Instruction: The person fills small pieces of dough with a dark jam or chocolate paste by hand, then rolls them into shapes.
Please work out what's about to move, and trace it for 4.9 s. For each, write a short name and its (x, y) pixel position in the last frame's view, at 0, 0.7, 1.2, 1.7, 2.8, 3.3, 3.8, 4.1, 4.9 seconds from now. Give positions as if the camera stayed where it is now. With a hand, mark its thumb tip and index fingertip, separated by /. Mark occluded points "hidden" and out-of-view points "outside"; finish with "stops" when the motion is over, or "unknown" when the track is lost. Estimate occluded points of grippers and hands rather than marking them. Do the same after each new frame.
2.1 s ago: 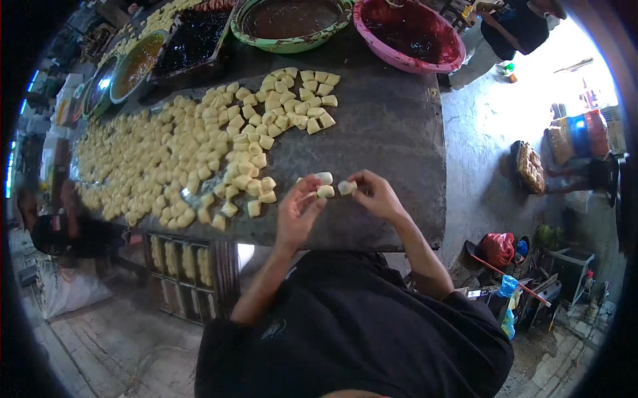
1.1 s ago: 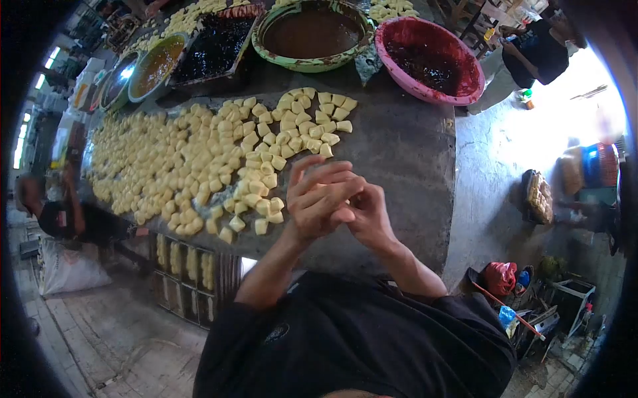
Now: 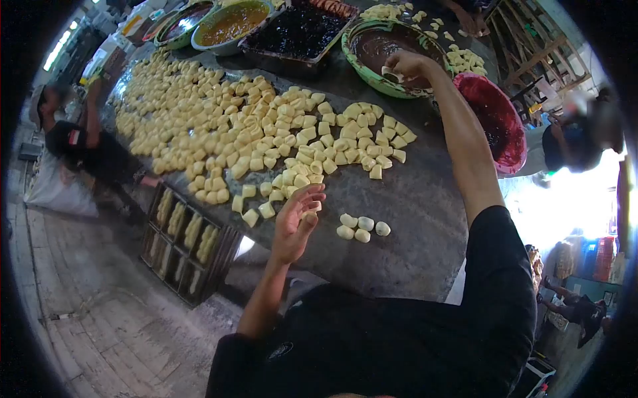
pale dough piece: (392, 73) (296, 246) (250, 357) (241, 372) (352, 293) (380, 241) stops
pale dough piece: hidden hidden hidden hidden hidden hidden hidden (380, 172) (404, 191)
left hand: (317, 216)/(319, 187) (273, 251)/(285, 246) (239, 364)/(235, 361) (235, 396)/(230, 396) (338, 301)/(344, 289) (365, 243)/(369, 219) (369, 237)/(370, 207) (365, 206)/(361, 189) (402, 179)/(400, 170)
right hand: (388, 73)/(383, 73) (308, 272)/(301, 251) (237, 374)/(245, 367) (232, 376)/(234, 370) (350, 300)/(352, 290) (387, 253)/(396, 226) (388, 211)/(393, 194) (375, 174)/(381, 171) (405, 202)/(410, 189)

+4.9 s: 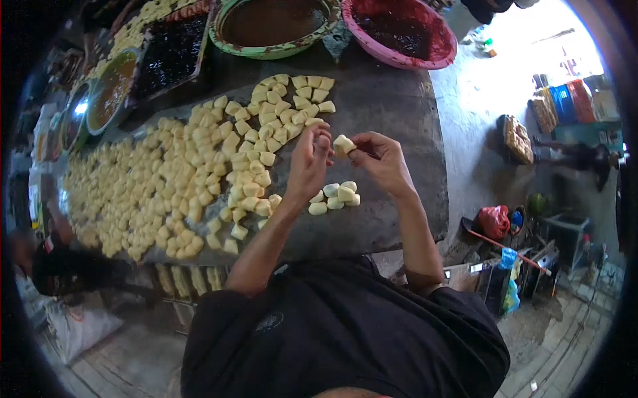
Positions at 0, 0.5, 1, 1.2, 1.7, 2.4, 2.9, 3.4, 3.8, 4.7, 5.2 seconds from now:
pale dough piece: (344, 145) (387, 159) (382, 198) (377, 227) (271, 30) (246, 73) (269, 310) (287, 385) (291, 373) (345, 241) (364, 186)
pale dough piece: hidden (342, 170) (319, 141) stops
left hand: (333, 138)/(329, 128) (343, 173)/(341, 159) (394, 196)/(389, 155) (418, 229)/(423, 189) (333, 180)/(279, 121) (268, 232)/(255, 213) (252, 340)/(258, 332) outside outside (336, 257)/(338, 247) (320, 200)/(311, 184)
right hand: (351, 156)/(350, 140) (392, 164)/(389, 152) (355, 176)/(351, 166) (400, 216)/(379, 200) (271, 30)/(273, 26) (252, 85)/(246, 88) (288, 337)/(268, 332) outside outside/(284, 391) (347, 250)/(344, 245) (371, 176)/(367, 165)

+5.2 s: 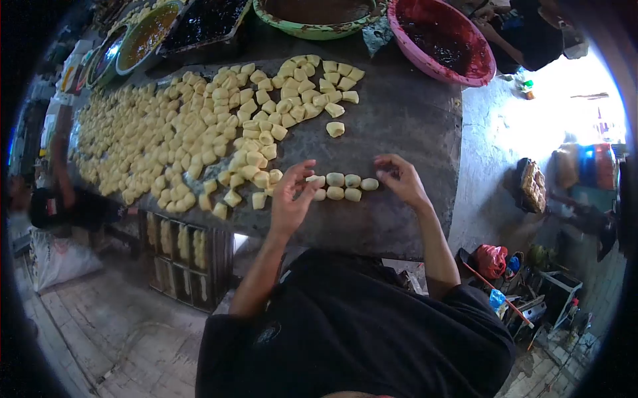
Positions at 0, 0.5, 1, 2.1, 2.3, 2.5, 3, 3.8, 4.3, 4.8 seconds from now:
pale dough piece: (335, 128) (336, 123) (316, 137) (322, 22) (316, 20) (289, 14) (291, 152) (224, 323) (211, 369) (259, 321)
left hand: (319, 183)/(314, 165) (308, 163)/(307, 152) (303, 127)/(314, 101) (194, 126)/(217, 95) (203, 124)/(218, 102) (220, 112)/(229, 96) (266, 150)/(274, 142) (218, 340)/(206, 330) (212, 380)/(205, 383) (242, 328)/(237, 320)
right hand: (378, 174)/(377, 162) (339, 129)/(336, 114) (322, 139)/(320, 127) (318, 22)/(319, 20) (311, 19)/(309, 20) (287, 17)/(283, 19) (304, 171)/(298, 141) (215, 349)/(208, 342) (208, 390)/(206, 384) (250, 339)/(250, 332)

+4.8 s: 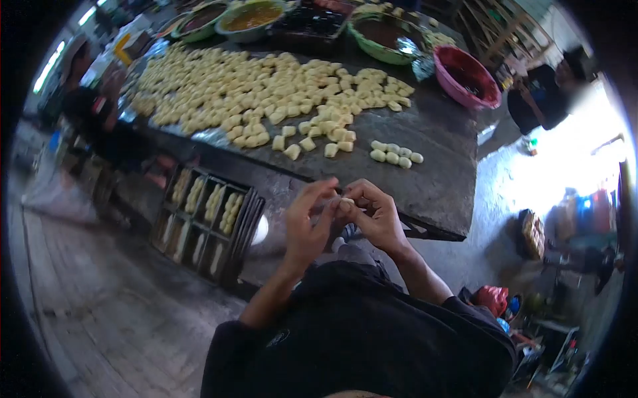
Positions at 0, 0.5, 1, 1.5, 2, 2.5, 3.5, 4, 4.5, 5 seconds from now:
cluster of filled dough rolls: (392, 153) (392, 153) (402, 157) (399, 152) (223, 233) (211, 252) (214, 257) stops
pale dough piece: (345, 205) (422, 162) (420, 159) hidden hidden hidden hidden hidden hidden hidden
pale dough piece: hidden hidden hidden hidden hidden hidden (342, 88) (420, 74) (383, 47) (375, 44)
left hand: (334, 198)/(333, 185) (412, 156)/(410, 137) (395, 167)/(400, 137) (389, 140)/(380, 149) (219, 234)/(216, 227) (208, 263)/(193, 252) (356, 93)/(355, 83) (433, 98)/(433, 61) (382, 87)/(371, 84) (365, 84)/(364, 79)
right hand: (344, 206)/(342, 202) (429, 172)/(428, 160) (421, 170)/(424, 154) (393, 145)/(387, 144) (215, 235)/(207, 226) (214, 250)/(202, 244) (339, 107)/(337, 108) (451, 91)/(431, 73) (386, 47)/(385, 47) (380, 49)/(376, 48)

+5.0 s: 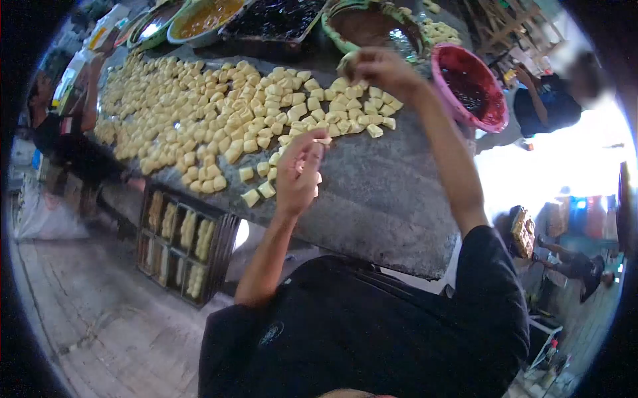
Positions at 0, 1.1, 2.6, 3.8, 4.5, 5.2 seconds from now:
pale dough piece: (347, 64) (242, 315) (331, 224) hidden (328, 203) (328, 203)
pale dough piece: hidden hidden hidden (295, 252) (366, 48) (277, 202)
left hand: (321, 148)/(323, 134) (214, 360)/(211, 356) (319, 226)/(317, 194) (323, 281)/(351, 255) (350, 156)/(339, 126) (257, 197)/(266, 189)
right hand: (355, 72)/(348, 68) (209, 349)/(218, 344) (339, 224)/(339, 215) (319, 246)/(312, 220) (368, 47)/(363, 44) (295, 203)/(283, 189)

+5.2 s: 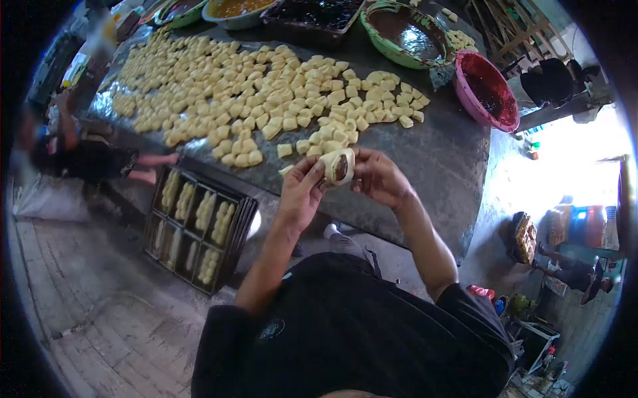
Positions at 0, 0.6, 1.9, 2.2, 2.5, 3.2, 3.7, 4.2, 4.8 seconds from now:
pale dough piece: (338, 166) (268, 269) (401, 210) (379, 174) (374, 170) stops
pale dough piece: hidden hidden hidden hidden hidden (406, 158) (414, 153) (408, 38) (381, 50)
left hand: (318, 161)/(325, 154) (252, 287)/(251, 282) (403, 202)/(403, 196) (382, 171)/(373, 152) (349, 148)/(344, 139) (401, 147)/(405, 145) (420, 191)/(457, 167) (404, 117)/(393, 100) (352, 126)/(354, 114)
right hand: (356, 169)/(341, 156) (266, 273)/(264, 274) (408, 209)/(407, 204) (391, 185)/(388, 173) (379, 165)/(377, 154) (404, 165)/(408, 159) (441, 170)/(428, 166) (405, 38)/(407, 35) (386, 51)/(377, 52)

